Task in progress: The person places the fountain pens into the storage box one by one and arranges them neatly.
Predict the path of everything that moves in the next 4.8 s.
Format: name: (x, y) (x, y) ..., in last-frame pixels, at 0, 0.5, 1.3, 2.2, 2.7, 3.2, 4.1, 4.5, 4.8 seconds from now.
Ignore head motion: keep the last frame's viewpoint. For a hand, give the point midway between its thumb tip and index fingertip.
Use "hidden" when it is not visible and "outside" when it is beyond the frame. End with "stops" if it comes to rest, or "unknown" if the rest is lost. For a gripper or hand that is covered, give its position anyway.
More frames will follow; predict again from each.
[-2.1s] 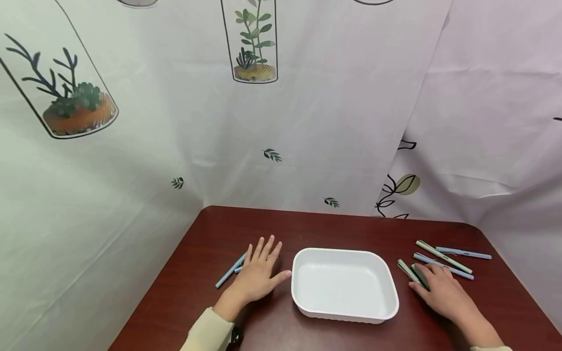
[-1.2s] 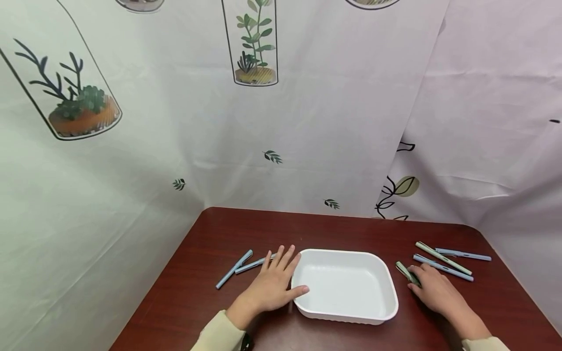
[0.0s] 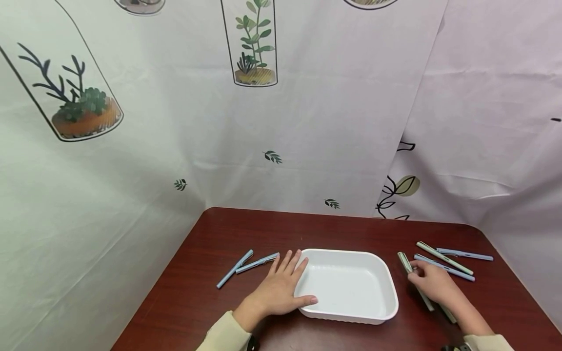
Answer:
light green fountain pen: (415, 281) (410, 278) (398, 278) (378, 278) (364, 279) (350, 280) (330, 283) (323, 283) (318, 282)
right hand: (410, 273) (405, 269) (391, 270) (372, 269) (358, 270) (344, 273) (324, 279) (318, 279) (314, 281)

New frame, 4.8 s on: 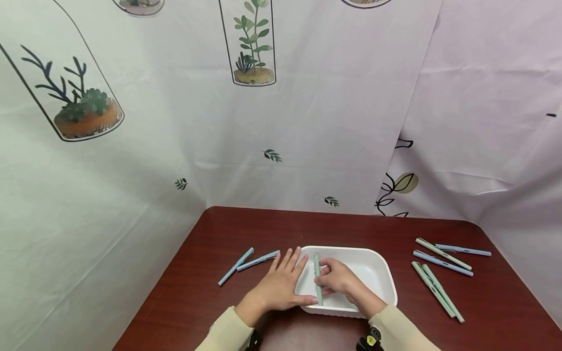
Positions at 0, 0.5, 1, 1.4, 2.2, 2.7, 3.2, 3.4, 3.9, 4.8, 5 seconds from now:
right hand: (314, 277) (309, 281) (307, 282) (309, 280) (320, 276) (338, 270) (359, 270) (370, 271) (390, 270) (420, 274) (422, 274)

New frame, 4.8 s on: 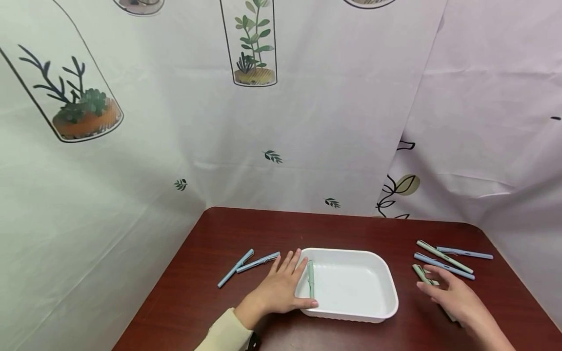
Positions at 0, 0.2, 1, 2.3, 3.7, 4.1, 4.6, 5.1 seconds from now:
light green fountain pen: (432, 291) (432, 291) (434, 292) (427, 285) (397, 278) (385, 275) (374, 275) (365, 276)
right hand: (421, 277) (424, 277) (431, 283) (424, 279) (393, 269) (384, 267) (373, 267) (364, 268)

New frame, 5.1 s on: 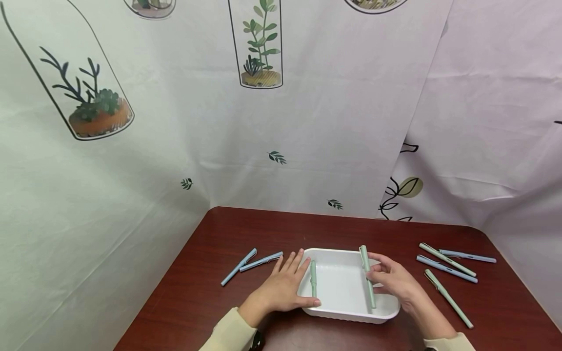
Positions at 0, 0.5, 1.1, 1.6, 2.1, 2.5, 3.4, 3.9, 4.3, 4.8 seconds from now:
light green fountain pen: (368, 277) (361, 278) (352, 279) (347, 280) (340, 280) (336, 281) (328, 284) (322, 284) stops
right hand: (367, 269) (357, 271) (348, 271) (343, 273) (337, 276) (333, 276) (324, 281) (319, 282) (320, 282) (323, 278)

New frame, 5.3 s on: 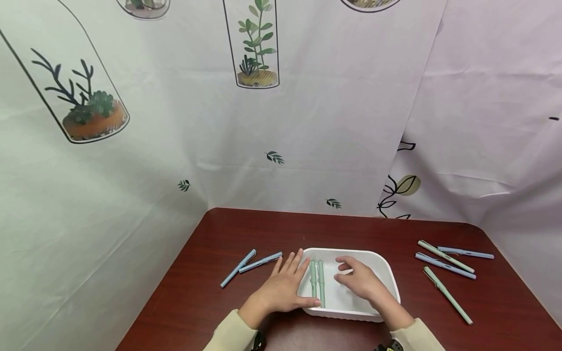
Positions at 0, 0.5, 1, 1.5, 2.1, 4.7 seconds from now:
right hand: (334, 272) (355, 269) (382, 264) (401, 263) (421, 267) (435, 289)

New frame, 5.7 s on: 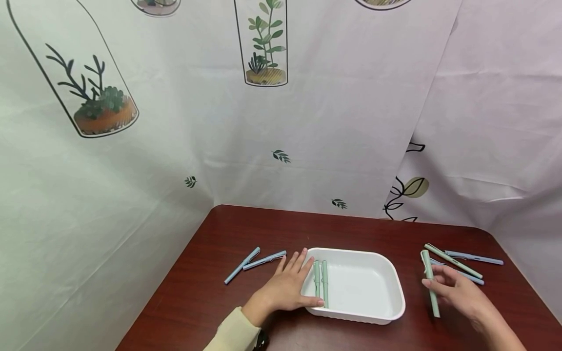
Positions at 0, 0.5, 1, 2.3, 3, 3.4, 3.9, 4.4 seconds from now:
light green fountain pen: (431, 283) (422, 280) (413, 279) (383, 279) (370, 280) (364, 280) (357, 281) (351, 282)
right hand: (426, 277) (419, 273) (409, 273) (380, 274) (364, 276) (359, 277) (352, 278) (347, 281)

